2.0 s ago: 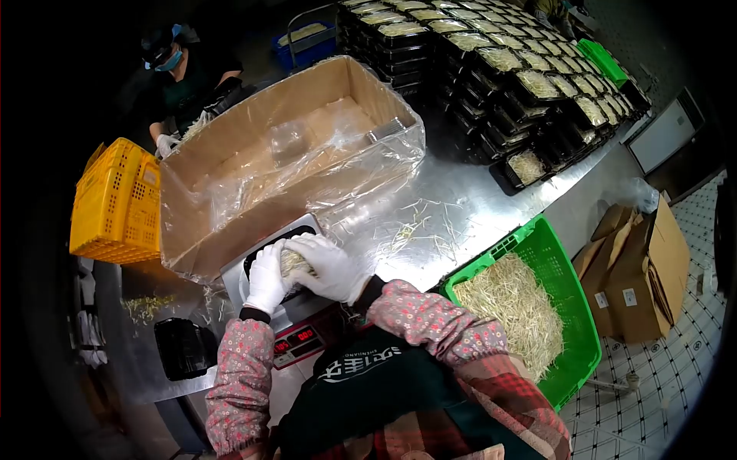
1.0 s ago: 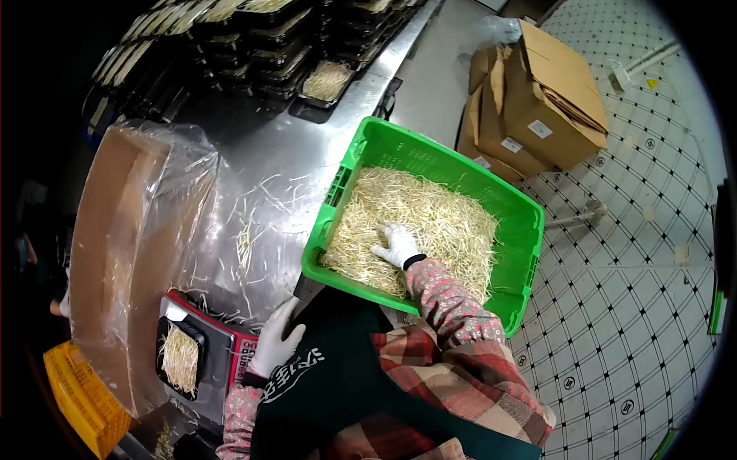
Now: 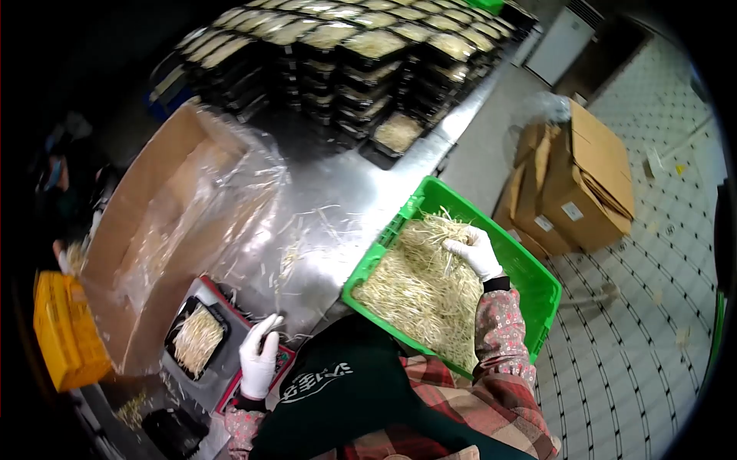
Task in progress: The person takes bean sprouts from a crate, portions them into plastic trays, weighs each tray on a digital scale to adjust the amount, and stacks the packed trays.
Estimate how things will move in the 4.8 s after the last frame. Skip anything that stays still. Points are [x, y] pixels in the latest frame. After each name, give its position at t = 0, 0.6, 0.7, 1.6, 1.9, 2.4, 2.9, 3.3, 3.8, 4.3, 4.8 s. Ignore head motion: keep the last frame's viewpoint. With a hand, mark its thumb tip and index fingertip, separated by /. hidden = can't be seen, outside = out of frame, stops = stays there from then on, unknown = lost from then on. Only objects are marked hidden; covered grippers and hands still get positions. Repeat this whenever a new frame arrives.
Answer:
handful of bean sprouts: [444, 231] [275, 254] [275, 254] [277, 247] stops
left hand: [275, 335]/[275, 319] [230, 390]/[221, 375] [229, 392]/[220, 377] [263, 360]/[234, 345] [273, 338]/[270, 334] [228, 376]/[219, 361] [171, 440]/[164, 432] [164, 397]/[157, 385] [188, 351]/[173, 336] [202, 341]/[185, 324] [199, 353]/[179, 332]
right hand: [446, 243]/[445, 232] [295, 255]/[284, 214] [298, 263]/[286, 218] [298, 255]/[293, 235] [299, 259]/[286, 225] [296, 244]/[300, 231] [302, 230]/[303, 224] [181, 307]/[174, 300] [199, 328]/[180, 312] [203, 334]/[188, 324] [190, 204]/[189, 181]

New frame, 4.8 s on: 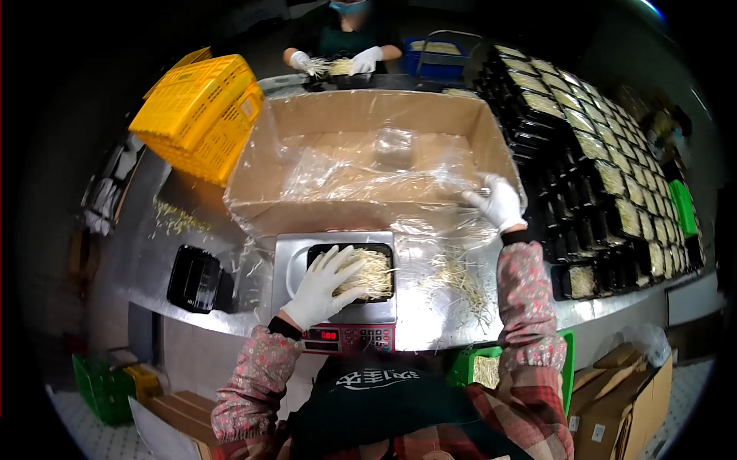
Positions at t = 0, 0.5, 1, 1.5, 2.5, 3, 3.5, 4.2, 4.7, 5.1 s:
black plastic tray: [352, 271] [350, 274] [350, 285] [346, 277] [352, 273] [350, 276] [418, 316] [592, 274] stops
black plastic tray: hidden hidden hidden hidden hidden hidden hidden [213, 285] [196, 280] [163, 275]
clear plastic lid: [474, 190] [475, 193] [390, 243] [343, 277] [352, 270] [350, 275] [418, 315] [593, 273] stops
left hand: [360, 293]/[361, 262] [334, 298]/[316, 238] [335, 274]/[302, 217] [260, 273]/[255, 260] [316, 253]/[320, 245] [315, 297]/[315, 293] [373, 306]/[369, 300] [246, 268]/[217, 254] [197, 300]/[197, 295] [172, 301]/[168, 297]
right hand: [466, 195]/[477, 178] [475, 196]/[481, 192] [437, 228]/[427, 225] [342, 301]/[364, 261] [383, 247]/[382, 247] [387, 293]/[395, 290] [452, 315]/[453, 295] [595, 285]/[593, 287] [458, 291]/[475, 268] [316, 291]/[318, 258]

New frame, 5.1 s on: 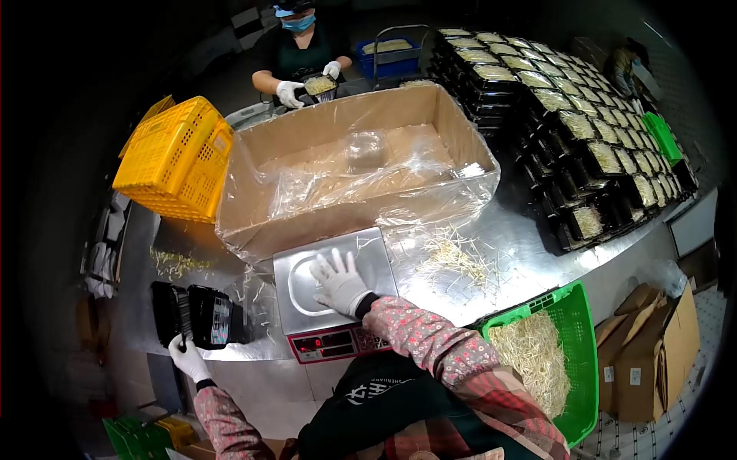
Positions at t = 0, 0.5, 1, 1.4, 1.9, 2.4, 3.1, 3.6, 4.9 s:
black plastic tray: [173, 315] [455, 245] [473, 262] stops
left hand: [186, 339]/[182, 336] [422, 271]/[425, 268] [508, 345]/[530, 326] [483, 355]/[508, 332] [473, 350]/[493, 338] [480, 358]/[486, 346] [566, 380]/[574, 375] [500, 415]/[496, 412] [510, 411]/[535, 390]
right hand: [319, 298]/[314, 267] [364, 349]/[360, 322] [528, 411]/[538, 404] [495, 366]/[520, 350] [487, 362]/[499, 359] [482, 377]/[494, 361] [569, 398]/[579, 389] [521, 450]/[517, 442] [515, 431]/[537, 413]

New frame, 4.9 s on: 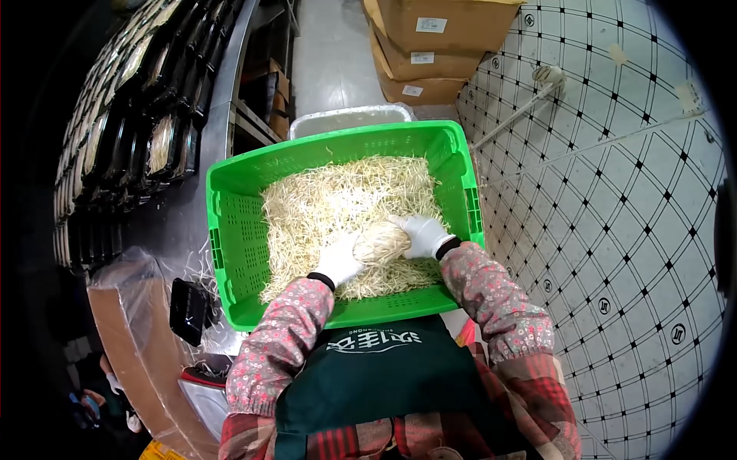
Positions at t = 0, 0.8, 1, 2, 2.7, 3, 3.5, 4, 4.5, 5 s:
black plastic tray: [188, 312] [188, 312] [188, 312] [188, 312] [188, 312] [188, 312] [194, 305] [149, 384] [200, 423] [199, 423]
bundle of bean sprouts: [381, 243] [365, 215] [378, 235] [369, 227] [360, 239] [367, 220] [379, 215] [177, 350] [200, 423] [201, 424]
left hand: [368, 271]/[355, 224] [364, 302]/[377, 263] [371, 262]/[368, 202] [356, 272]/[348, 225] [217, 280]/[219, 265] [170, 345]/[163, 360] [195, 330]/[198, 331] [152, 389]/[137, 393] [207, 434]/[199, 442] [203, 428]/[189, 427]
right hand: [405, 265]/[394, 221] [379, 234]/[380, 204] [397, 262]/[381, 195] [391, 233]/[381, 193] [373, 256]/[370, 206] [388, 248]/[383, 185] [390, 234]/[385, 193] [191, 341]/[168, 329] [206, 422]/[197, 425] [214, 428]/[193, 422]

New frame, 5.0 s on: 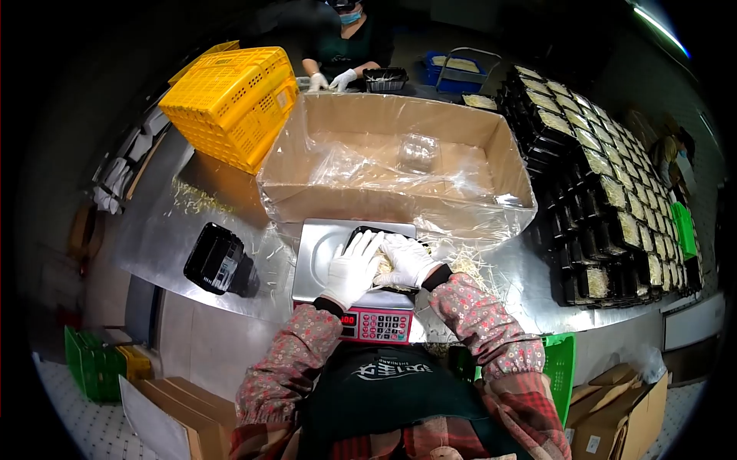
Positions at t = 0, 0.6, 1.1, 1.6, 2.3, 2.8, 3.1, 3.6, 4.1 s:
bundle of bean sprouts: [383, 261] [387, 254] [384, 256] [391, 257] [386, 260] [396, 262] [399, 260] [387, 260] [394, 261]
left hand: [377, 261]/[378, 235] [374, 257]/[371, 235] [319, 234]/[312, 214] [399, 276]/[393, 241] [382, 278]/[357, 227] [379, 259]/[384, 241] [381, 257]/[387, 240] [332, 237]/[330, 216] [373, 261]/[376, 242]
right hand: [378, 282]/[379, 241] [412, 255]/[420, 251] [486, 251]/[487, 249] [417, 282]/[418, 240] [403, 250]/[399, 243] [433, 256]/[431, 237] [470, 295]/[475, 287] [429, 244]/[430, 236] [460, 262]/[461, 258]

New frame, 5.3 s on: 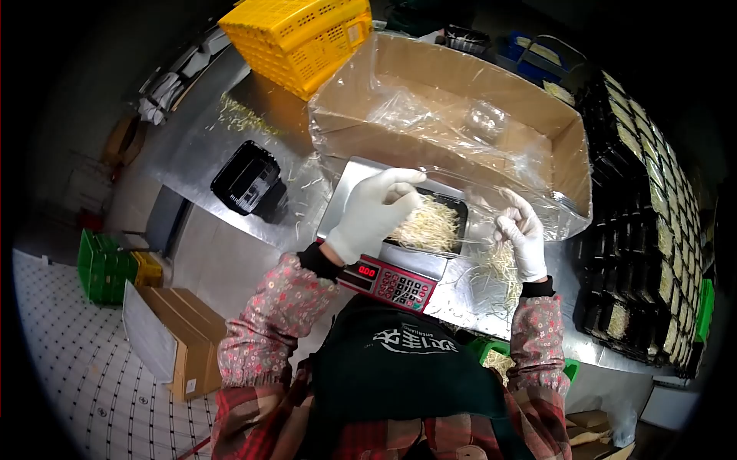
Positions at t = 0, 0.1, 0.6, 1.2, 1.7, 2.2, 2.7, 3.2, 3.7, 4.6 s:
black plastic tray: [424, 221] [424, 221] [424, 221] [421, 221] [418, 222] [428, 226] [542, 296] [630, 321] stops
black plastic tray: hidden hidden hidden hidden hidden [251, 181] [251, 181] [251, 181] [249, 176] [541, 319]
clear plastic lid: [461, 207] [457, 213] [390, 183] [421, 219] [417, 219] [428, 225] [541, 295] [631, 319] stops
bundle of bean sprouts: [426, 223] [426, 223] [426, 223] [422, 221] [419, 222] [430, 226] [544, 298] [631, 320] stops
left hand: [414, 199]/[419, 180] [408, 202]/[414, 182] [316, 152]/[316, 136] [384, 199]/[386, 186] [390, 189]/[390, 188] [385, 242]/[387, 231] [504, 270]/[506, 233] [308, 157]/[287, 137] [244, 189]/[239, 188] [511, 330]/[536, 329]
right hand: [499, 219]/[504, 191] [497, 222]/[502, 200] [465, 222]/[464, 217] [465, 210]/[470, 199] [455, 203]/[456, 208] [458, 260]/[467, 258] [561, 311]/[563, 301] [630, 342]/[621, 336] [508, 335]/[523, 329] [458, 440]/[479, 445]

